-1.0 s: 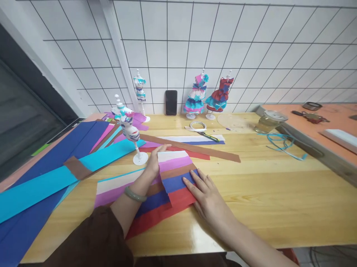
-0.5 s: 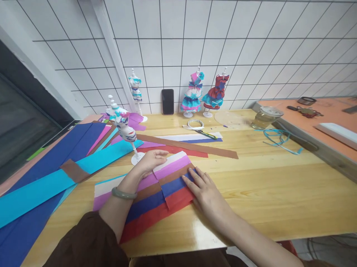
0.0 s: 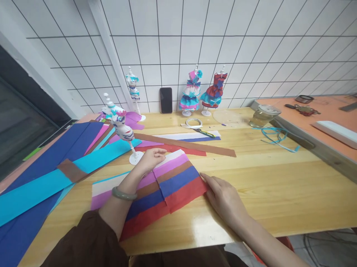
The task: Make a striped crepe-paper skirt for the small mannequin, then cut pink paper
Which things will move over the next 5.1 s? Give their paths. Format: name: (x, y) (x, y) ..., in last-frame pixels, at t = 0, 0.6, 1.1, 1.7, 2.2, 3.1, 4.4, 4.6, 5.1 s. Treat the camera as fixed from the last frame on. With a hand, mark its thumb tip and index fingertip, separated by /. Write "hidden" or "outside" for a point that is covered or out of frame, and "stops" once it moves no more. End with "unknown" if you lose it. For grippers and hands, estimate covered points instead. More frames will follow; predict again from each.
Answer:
left hand: (167, 159)/(167, 152) (167, 158)/(167, 152) (167, 158)/(168, 153) (168, 158)/(168, 153) (167, 159)/(169, 152) (185, 148)/(180, 155) (184, 151)/(180, 148) (182, 150)/(180, 148) (190, 163)/(191, 159)
right hand: (209, 187)/(200, 175) (209, 192)/(199, 181) (210, 192)/(199, 181) (206, 195)/(200, 183) (204, 205)/(197, 184) (205, 208)/(198, 181) (210, 202)/(203, 190) stops

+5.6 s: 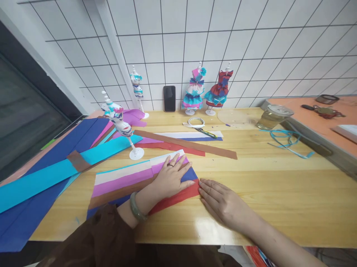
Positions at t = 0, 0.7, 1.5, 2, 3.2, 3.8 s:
left hand: (193, 183)/(192, 164) (194, 185)/(191, 164) (199, 208)/(201, 184) (201, 218)/(202, 190) (203, 235)/(204, 193) (173, 190)/(169, 180)
right hand: (204, 199)/(196, 191) (192, 159)/(183, 146) (187, 159)/(181, 147) (188, 160)/(181, 150) (188, 167)/(181, 155) (177, 179)/(176, 159)

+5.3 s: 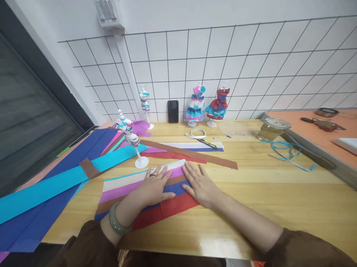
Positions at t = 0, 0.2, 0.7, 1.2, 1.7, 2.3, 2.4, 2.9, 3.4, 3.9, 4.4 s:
black and yellow thread snips: (208, 143) (208, 143) (208, 143) (203, 142) (209, 143) (227, 185) (229, 197) (216, 215) (212, 211) (210, 208) (209, 206)
left hand: (175, 197)/(172, 172) (173, 192)/(171, 173) (180, 165)/(175, 161) (176, 167)/(175, 166) (176, 167)/(175, 166) (186, 174)/(184, 165) (197, 192)/(192, 181) (193, 200)/(194, 202) (193, 199)/(191, 203) stops
right hand: (184, 183)/(183, 165) (182, 187)/(180, 169) (207, 155)/(205, 146) (210, 145)/(209, 147) (220, 147)/(213, 143) (231, 192)/(226, 188) (232, 204)/(226, 198) (221, 228)/(217, 214) (216, 223)/(215, 206) (212, 218)/(214, 202) (211, 215)/(213, 200)

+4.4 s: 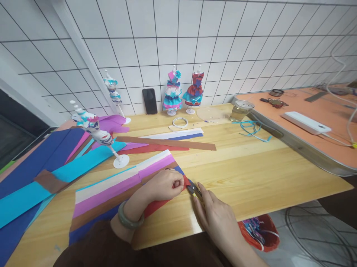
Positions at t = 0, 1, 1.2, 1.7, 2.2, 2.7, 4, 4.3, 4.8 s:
right hand: (196, 198)/(197, 183) (197, 197)/(198, 187) (197, 197)/(198, 187) (197, 197)/(198, 188) (195, 194)/(197, 185) (194, 193)/(196, 184) stops

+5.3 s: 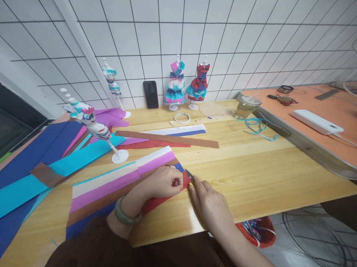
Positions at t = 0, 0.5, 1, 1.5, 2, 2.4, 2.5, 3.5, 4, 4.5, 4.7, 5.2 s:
black and yellow thread snips: (191, 179) (191, 180) (192, 181) (190, 177) (189, 177) (190, 177) (190, 177) (188, 173) (187, 172) (188, 172) (186, 171) (185, 169)
right hand: (192, 187)/(194, 177) (194, 188)/(195, 179) (194, 189)/(195, 180) (191, 185)/(193, 176) (191, 185)/(193, 175) (192, 186)/(193, 176) (192, 186)/(193, 176) (193, 184)/(191, 172) (192, 183)/(190, 171) (189, 181)/(191, 172) (188, 179)/(189, 170) (190, 178)/(189, 168)

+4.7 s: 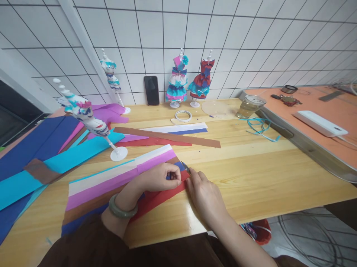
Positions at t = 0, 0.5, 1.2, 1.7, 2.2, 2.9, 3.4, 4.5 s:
black and yellow thread snips: (187, 170) (186, 168) (185, 167) (185, 168) (185, 167) (186, 169) (186, 167) (183, 162)
left hand: (176, 184)/(178, 185) (177, 184)/(178, 185) (177, 185)/(178, 187) (184, 180)/(179, 180) (176, 168)/(172, 150) (177, 170)/(173, 151) unknown
right hand: (189, 179)/(190, 169) (191, 178)/(189, 167) (193, 180)/(188, 167) (194, 181)/(188, 167) (194, 182)/(189, 167) (194, 181)/(188, 167) (197, 180)/(189, 165) (192, 175)/(186, 162)

